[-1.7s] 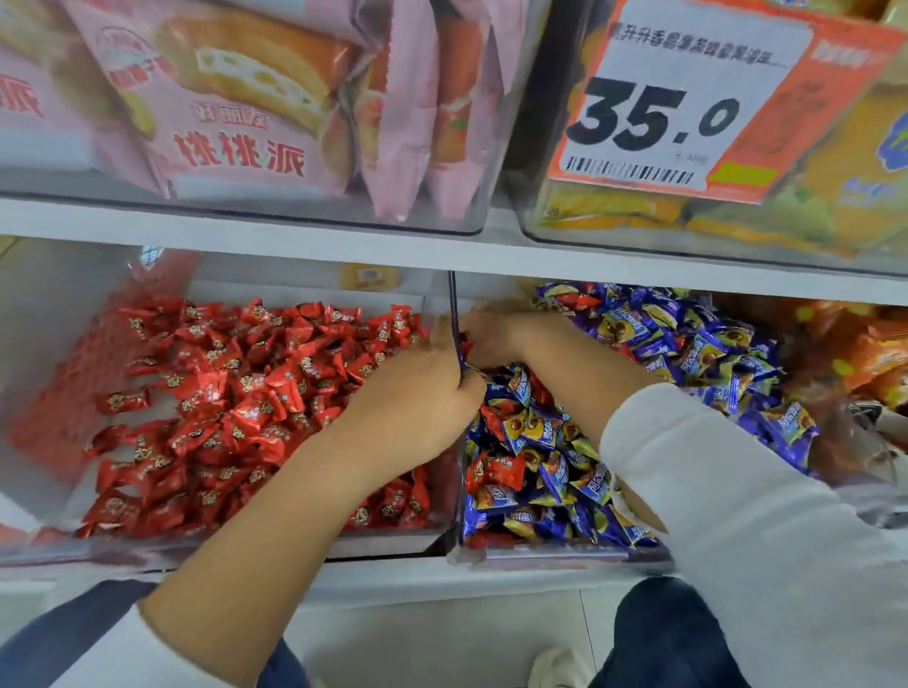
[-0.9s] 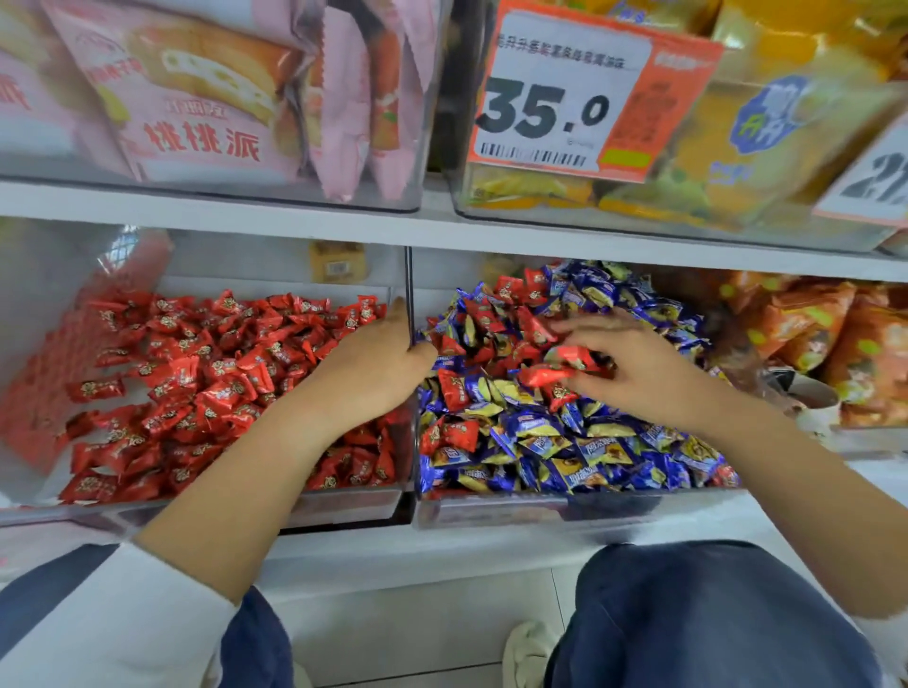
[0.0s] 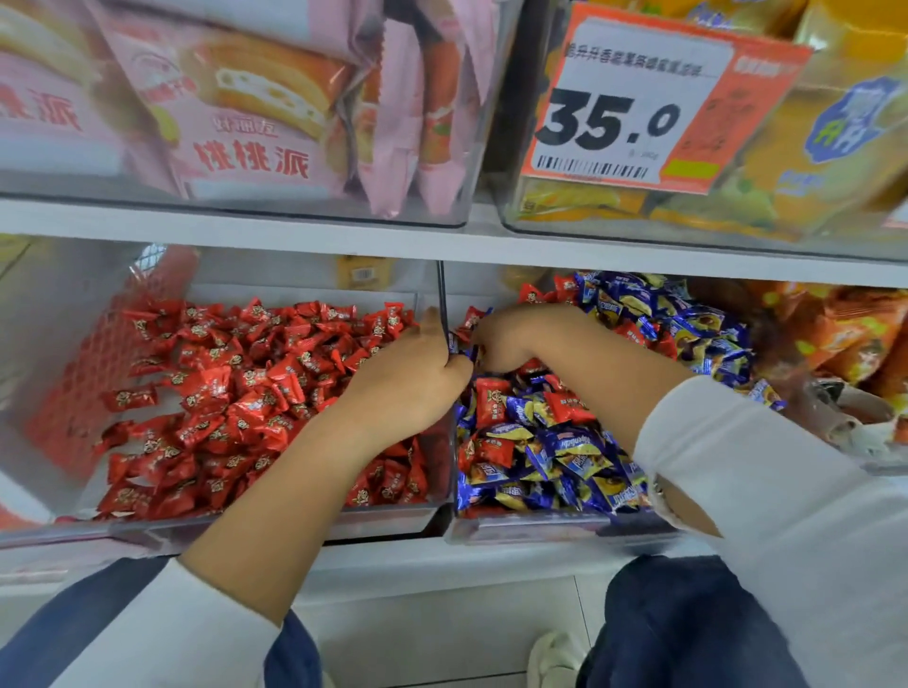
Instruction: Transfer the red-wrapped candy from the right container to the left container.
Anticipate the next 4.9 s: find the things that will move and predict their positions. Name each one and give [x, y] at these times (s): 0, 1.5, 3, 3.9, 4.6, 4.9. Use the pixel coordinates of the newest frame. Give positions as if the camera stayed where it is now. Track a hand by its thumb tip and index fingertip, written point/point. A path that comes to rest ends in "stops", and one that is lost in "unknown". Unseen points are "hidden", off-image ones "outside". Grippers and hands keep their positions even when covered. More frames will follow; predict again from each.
handful of red-wrapped candies: hidden hidden [579, 395] [562, 380] [585, 357] [612, 367]
handful of red-wrapped candies: hidden hidden [682, 387] [757, 397] [760, 408] [660, 396]
left hand: [468, 353]/[452, 319] [568, 440]/[546, 364] [604, 415]/[581, 401] [593, 374]/[560, 357] [631, 355]/[605, 355] [641, 372]/[581, 371]
right hand: [483, 366]/[485, 357] [568, 403]/[566, 356] [675, 394]/[655, 370] [713, 369]/[745, 419] [703, 396]/[703, 364] [651, 400]/[645, 367]

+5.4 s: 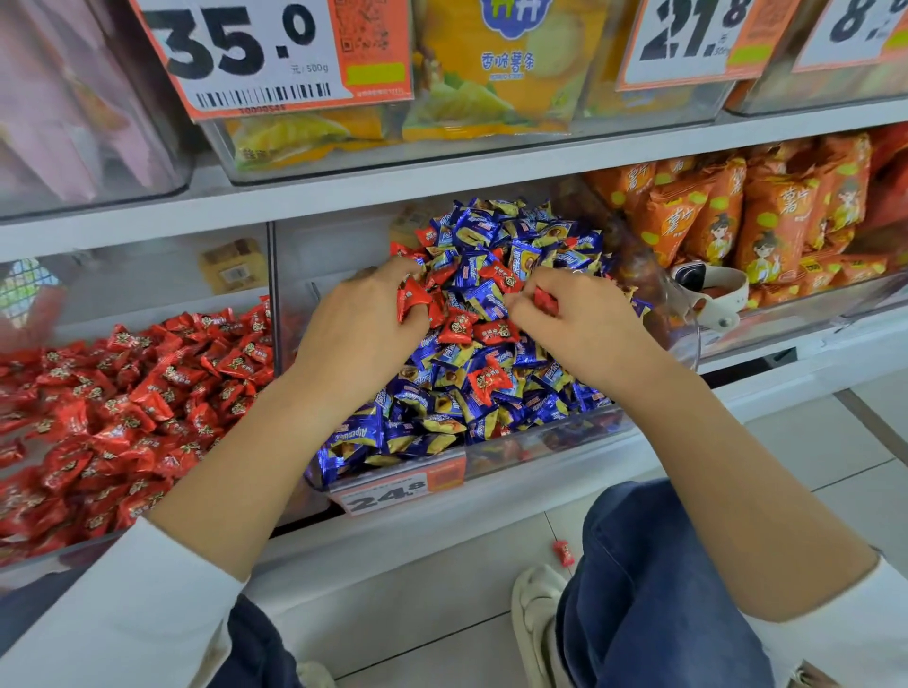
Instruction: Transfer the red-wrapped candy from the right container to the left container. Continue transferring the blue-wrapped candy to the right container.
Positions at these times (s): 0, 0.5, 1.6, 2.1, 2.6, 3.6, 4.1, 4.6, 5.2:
handful of red-wrapped candies: [414, 299] [416, 312] [464, 371] [192, 356] [26, 413] hidden hidden hidden hidden
handful of red-wrapped candies: [545, 301] [513, 330] [494, 308] [318, 310] [127, 359] hidden hidden hidden hidden
handful of red-wrapped candies: hidden hidden hidden hidden hidden hidden [370, 302] [369, 319] [369, 340]
handful of red-wrapped candies: hidden hidden hidden hidden hidden hidden [496, 276] [503, 259] [562, 262]
left hand: [424, 297]/[424, 260] [446, 306]/[417, 312] [471, 360]/[467, 359] [200, 356]/[216, 357] [43, 402]/[57, 399] [368, 316]/[372, 305] [355, 303]/[373, 288] [391, 309]/[387, 275] [349, 327]/[367, 318]
right hand: [507, 299]/[534, 323] [499, 334]/[484, 311] [472, 314]/[468, 287] [282, 320]/[289, 282] [93, 375]/[105, 332] [502, 315]/[491, 300] [498, 284]/[483, 249] [530, 244]/[507, 252] [526, 259]/[522, 246]

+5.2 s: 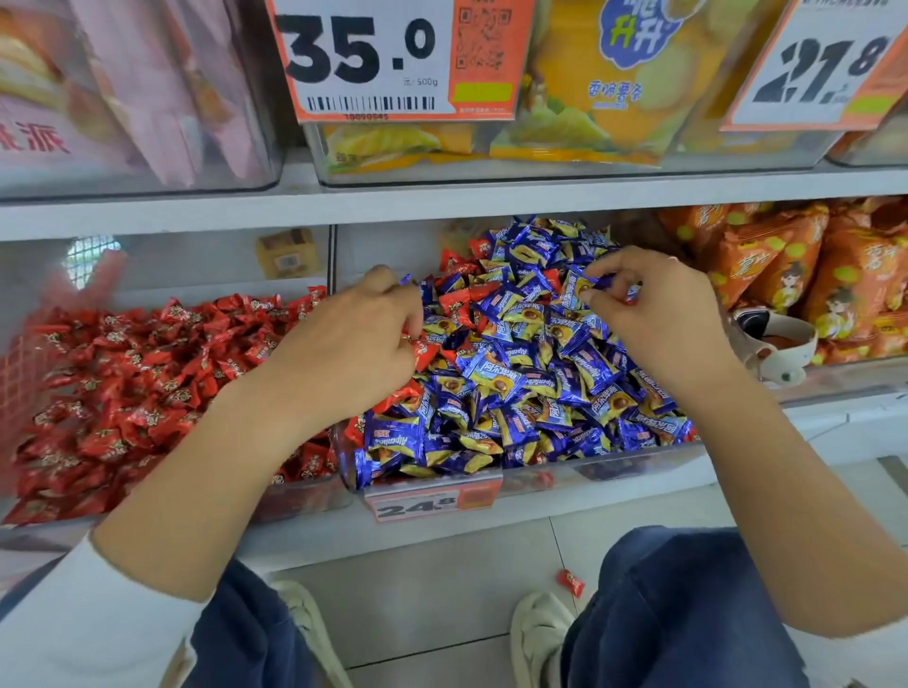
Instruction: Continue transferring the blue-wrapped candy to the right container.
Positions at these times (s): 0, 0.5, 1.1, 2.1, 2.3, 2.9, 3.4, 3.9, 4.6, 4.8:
handful of red-wrapped candies: [420, 349] [418, 349] [426, 354] [439, 311] [436, 296] [446, 309] [421, 290] [264, 332] [111, 364] hidden
handful of red-wrapped candies: [624, 294] [557, 285] [580, 278] [521, 305] [511, 307] [484, 313] [498, 299] [470, 322] [197, 343] hidden
left hand: [402, 333]/[420, 327] [442, 370]/[431, 329] [425, 350]/[447, 312] [438, 315]/[436, 294] [428, 293]/[437, 260] [433, 301]/[434, 303] [428, 279]/[423, 280] [271, 329]/[273, 325] [145, 360]/[131, 305] [244, 329]/[252, 313]
right hand: [587, 286]/[583, 272] [542, 289]/[533, 260] [589, 245]/[574, 243] [493, 302]/[481, 274] [559, 287]/[539, 246] [475, 324]/[454, 266] [504, 278]/[482, 270] [462, 315]/[464, 314] [134, 344]/[179, 318] [359, 329]/[361, 333]

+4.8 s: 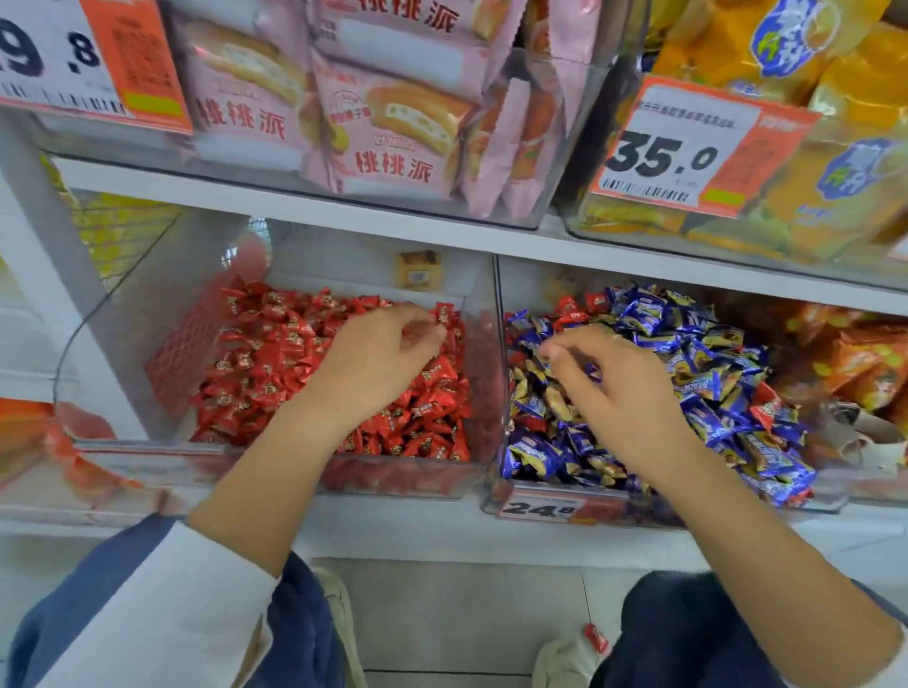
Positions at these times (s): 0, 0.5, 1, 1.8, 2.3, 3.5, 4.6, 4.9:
handful of red-wrapped candies: hidden hidden hidden hidden [570, 344] [570, 333] [575, 332] [552, 368]
handful of red-wrapped candies: hidden hidden hidden hidden [644, 382] [729, 419] [853, 400] [765, 408]
left hand: [447, 327]/[442, 315] [510, 332]/[496, 288] [506, 335]/[490, 290] [505, 337]/[492, 305] [557, 328]/[574, 322] [573, 350]/[580, 345] [584, 349]/[587, 326] [573, 398]/[571, 377]
right hand: [550, 347]/[537, 350] [555, 314]/[558, 284] [517, 344]/[514, 332] [653, 405]/[627, 365] [641, 380]/[636, 348] [706, 415]/[715, 415] [795, 381]/[817, 393] [756, 408]/[750, 370]

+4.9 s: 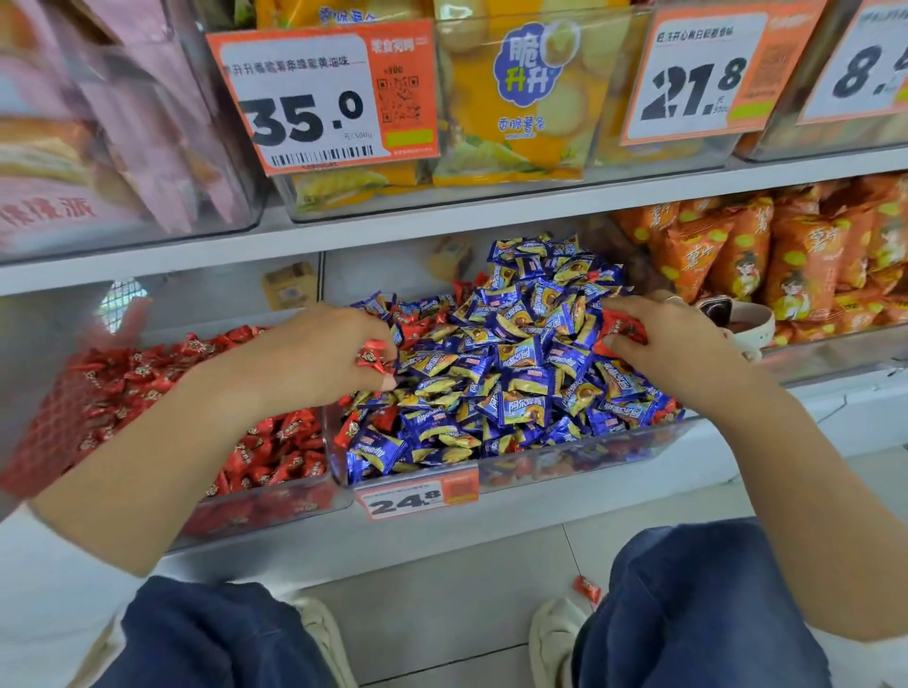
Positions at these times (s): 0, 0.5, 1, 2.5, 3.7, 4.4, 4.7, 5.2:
handful of red-wrapped candies: [375, 356] [364, 346] [355, 319] hidden hidden hidden hidden hidden
handful of red-wrapped candies: [619, 329] [648, 301] [606, 316] hidden hidden hidden hidden hidden
left hand: [401, 380]/[402, 358] [367, 332]/[382, 321] [380, 318]/[367, 300] [629, 410]/[655, 378] [611, 374]/[636, 352] [504, 359]/[520, 311] [451, 322]/[463, 304] [485, 357]/[498, 293]
right hand: [607, 333]/[599, 294] [614, 291]/[609, 293] [567, 315]/[598, 308] [693, 348]/[698, 367] [695, 348]/[698, 358] [703, 324]/[699, 324] [574, 357]/[573, 347] [500, 383]/[493, 355]

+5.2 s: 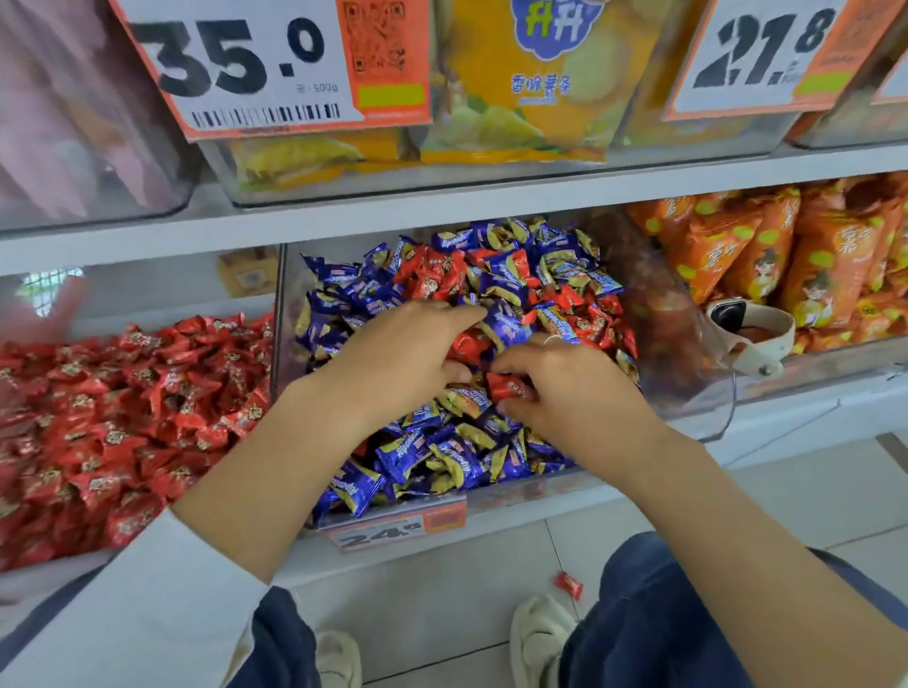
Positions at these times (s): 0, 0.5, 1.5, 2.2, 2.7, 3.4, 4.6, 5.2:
handful of red-wrapped candies: [465, 345] [416, 307] [444, 343] [440, 368] [407, 320] [451, 317] [466, 300] [463, 318]
handful of red-wrapped candies: [508, 386] [546, 361] [504, 368] [496, 368] [519, 343] hidden [553, 297] [566, 335]
left hand: [477, 365]/[492, 292] [412, 311]/[413, 288] [457, 340]/[443, 314] [452, 371]/[443, 340] [425, 319]/[411, 306] [459, 327]/[431, 267] [465, 298]/[464, 266] [466, 318]/[465, 292]
right hand: [493, 396]/[485, 362] [549, 355]/[524, 367] [522, 375]/[496, 361] [485, 376]/[477, 312] [512, 345]/[518, 322] [565, 279]/[599, 336] [531, 311]/[548, 318] [539, 350]/[523, 337]

